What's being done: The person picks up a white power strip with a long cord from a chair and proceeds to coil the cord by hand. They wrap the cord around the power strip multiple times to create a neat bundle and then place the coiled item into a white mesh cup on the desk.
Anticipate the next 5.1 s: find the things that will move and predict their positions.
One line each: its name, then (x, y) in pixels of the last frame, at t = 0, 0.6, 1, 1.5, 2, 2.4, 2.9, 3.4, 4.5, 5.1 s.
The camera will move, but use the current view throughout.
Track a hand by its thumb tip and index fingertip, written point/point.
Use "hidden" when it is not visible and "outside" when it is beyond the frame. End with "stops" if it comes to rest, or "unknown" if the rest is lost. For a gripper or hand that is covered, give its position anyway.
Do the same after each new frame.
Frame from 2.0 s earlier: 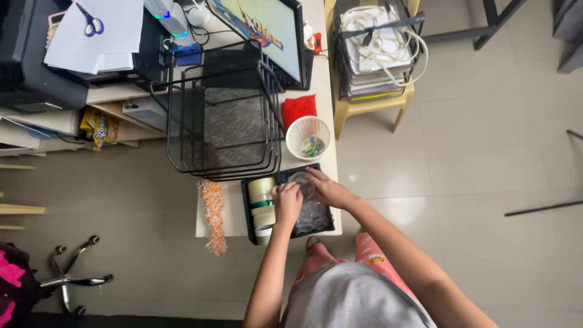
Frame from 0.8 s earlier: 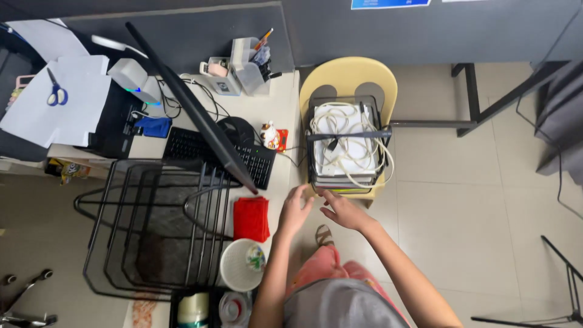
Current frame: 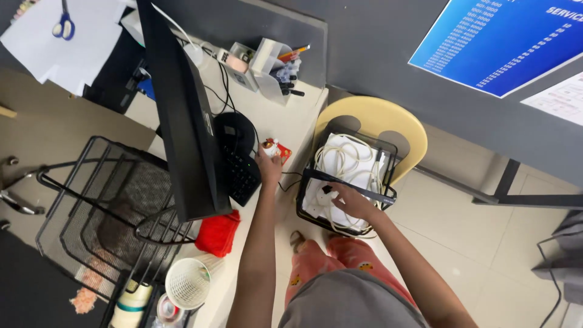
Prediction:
white power strip with cord: (328, 194) (327, 183) (326, 177) (317, 172) (321, 184) (326, 192) (325, 201) (318, 217) (293, 284) outside
left hand: (278, 155)/(257, 141) (322, 191)/(316, 179) (325, 186)/(312, 166) (320, 179)/(304, 169) (317, 187)/(312, 185) (321, 193)/(311, 184) (326, 197)/(325, 196) (322, 203)/(322, 197) (298, 272)/(298, 261) (269, 309)/(276, 300)
right hand: (333, 201)/(329, 183) (340, 201)/(334, 188) (356, 194)/(366, 177) (333, 187)/(346, 190) (330, 198)/(330, 197) (336, 203)/(339, 205) (328, 199)/(339, 199) (321, 212)/(323, 208) (295, 284)/(305, 272) outside

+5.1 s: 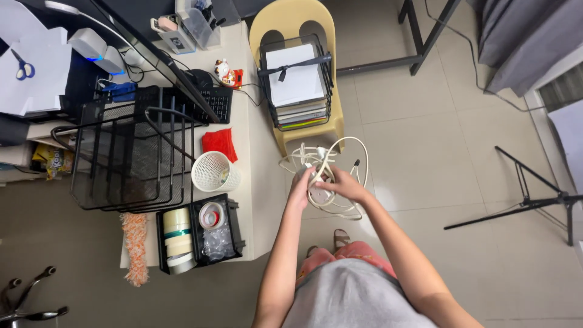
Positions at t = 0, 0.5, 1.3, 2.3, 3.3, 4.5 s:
white power strip with cord: (318, 185) (315, 191) (314, 175) (312, 157) (309, 169) (282, 149)
thin white cable: hidden hidden hidden (320, 230) (348, 318) (348, 318)
left hand: (312, 167)/(315, 167) (307, 173)/(312, 172) (330, 167)/(310, 153) (300, 145)/(309, 145) (320, 175)/(314, 160) (293, 151)/(283, 135)
right hand: (317, 185)/(320, 174) (341, 186)/(340, 185) (348, 167)/(342, 161) (355, 183)/(347, 180) (338, 150)/(341, 145) (315, 195)/(321, 211)

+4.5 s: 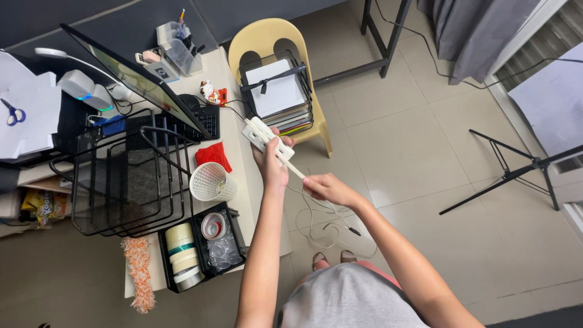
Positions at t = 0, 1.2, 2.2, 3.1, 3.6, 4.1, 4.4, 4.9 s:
white power strip with cord: (268, 140) (293, 179) (291, 180) (317, 203) (296, 176) (295, 178) (292, 183) (315, 184)
left hand: (278, 139)/(267, 128) (295, 179)/(302, 157) (292, 177)/(293, 154) (328, 209)/(323, 197) (305, 177)/(300, 172) (295, 175)/(301, 169) (297, 178)/(297, 172) (316, 194)/(307, 180)
right hand: (305, 180)/(313, 195) (315, 156)/(327, 157) (326, 158)/(330, 162) (320, 182)/(325, 172) (314, 175)/(323, 175) (331, 177)/(345, 186) (332, 172)/(335, 175) (317, 173)/(317, 170)

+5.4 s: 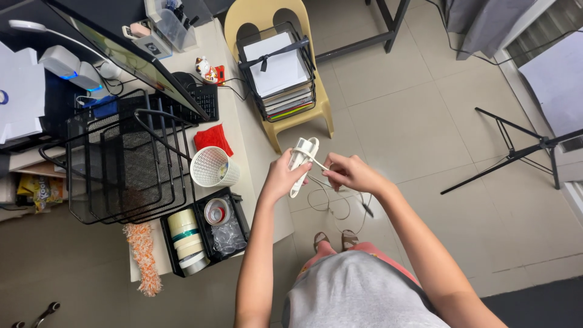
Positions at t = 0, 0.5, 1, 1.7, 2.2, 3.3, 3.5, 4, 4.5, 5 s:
white power strip with cord: (302, 160) (293, 159) (316, 189) (327, 185) (290, 155) (326, 188) (332, 190) (311, 171) (279, 144) (280, 152)
left hand: (310, 164)/(305, 155) (293, 153)/(302, 150) (317, 184)/(326, 172) (335, 196)/(318, 176) (301, 157)/(287, 144) (330, 208)/(318, 164) (336, 208)/(314, 154) (321, 182)/(300, 161) (288, 153)/(265, 134) (286, 150)/(282, 139)
right hand: (324, 173)/(328, 172) (321, 163)/(321, 169) (330, 174)/(329, 170) (326, 147)/(333, 143) (338, 183)/(343, 189) (328, 170)/(326, 173) (317, 160)/(320, 156) (318, 157)/(321, 150) (322, 186)/(324, 183) (318, 176)/(330, 188)

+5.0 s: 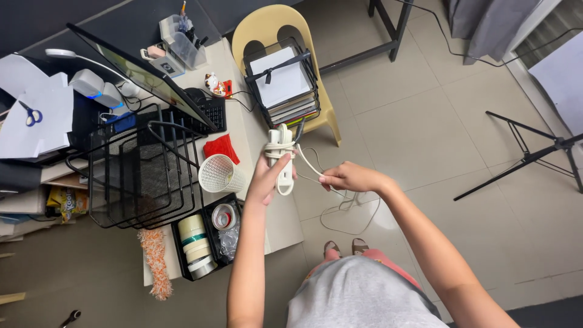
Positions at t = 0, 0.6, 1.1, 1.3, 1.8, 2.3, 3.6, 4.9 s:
white power strip with cord: (282, 157) (297, 183) (333, 195) (323, 185) (310, 172) (299, 163) (336, 200) (337, 178)
left hand: (287, 155)/(283, 145) (284, 184)/(313, 173) (343, 204)/(318, 161) (336, 190)/(302, 161) (320, 180)/(306, 167) (303, 175)/(309, 161) (337, 218)/(331, 175) (303, 166)/(300, 159)
right hand: (320, 179)/(332, 190) (326, 184)/(335, 186) (325, 165)/(340, 155) (318, 154)/(335, 148) (326, 190)/(327, 184) (332, 192)/(340, 204) (355, 217)/(330, 190) (349, 192)/(345, 175)

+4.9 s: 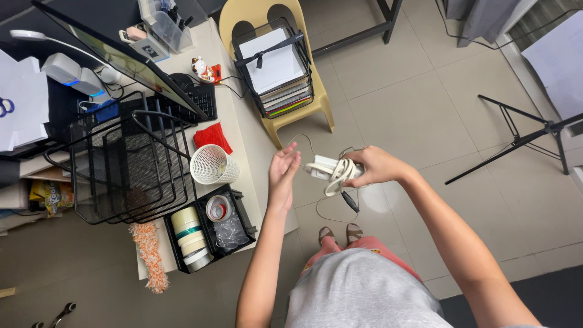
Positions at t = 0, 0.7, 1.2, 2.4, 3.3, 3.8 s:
white power strip with cord: (334, 170) (315, 170) (306, 162) (299, 151) (326, 171) (299, 151)
left hand: (299, 159)/(296, 151) (292, 153)/(307, 151) (288, 154)/(291, 144) (279, 147)/(285, 140) (326, 165)/(325, 159) (298, 145)/(287, 136)
right hand: (347, 185)/(343, 167) (333, 184)/(331, 191) (318, 195)/(323, 201) (320, 207)/(327, 210) (334, 149)/(347, 146) (317, 169)/(315, 174)

